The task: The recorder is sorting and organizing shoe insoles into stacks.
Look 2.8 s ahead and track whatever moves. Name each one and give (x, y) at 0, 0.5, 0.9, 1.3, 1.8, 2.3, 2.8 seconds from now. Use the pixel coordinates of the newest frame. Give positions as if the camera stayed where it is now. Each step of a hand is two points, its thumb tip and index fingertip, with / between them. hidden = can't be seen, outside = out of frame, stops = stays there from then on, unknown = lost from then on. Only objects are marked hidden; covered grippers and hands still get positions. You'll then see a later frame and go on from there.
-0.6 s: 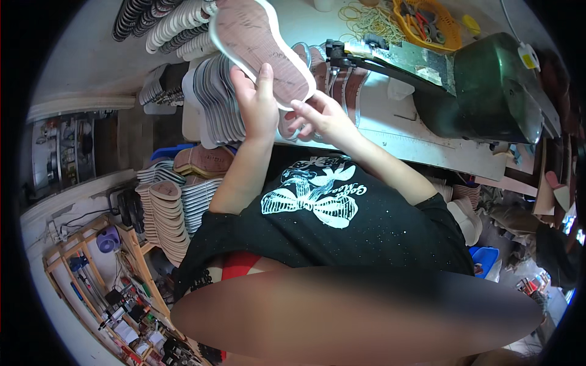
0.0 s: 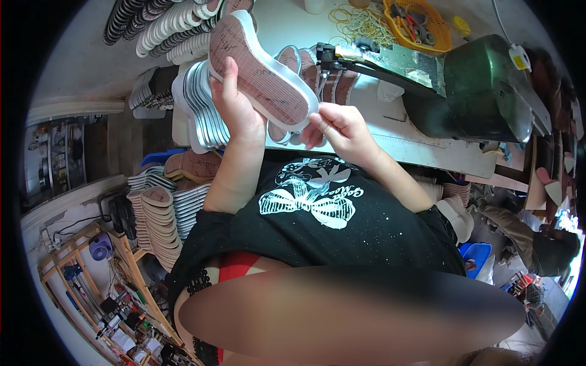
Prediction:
pink insole with white trim: (256, 78) (317, 92) (311, 90) (315, 82) (320, 82) (340, 65) (340, 48)
left hand: (228, 61)/(228, 54) (287, 62)/(312, 65) (302, 70)/(310, 59) (329, 87)/(312, 54) (317, 60)/(305, 49) (337, 40)/(323, 36) (334, 22)/(313, 20)
right hand: (312, 117)/(309, 128) (322, 77)/(307, 71) (322, 96)/(317, 88) (324, 102)/(325, 104) (328, 82)/(331, 87) (364, 70)/(354, 71) (352, 69)/(338, 73)

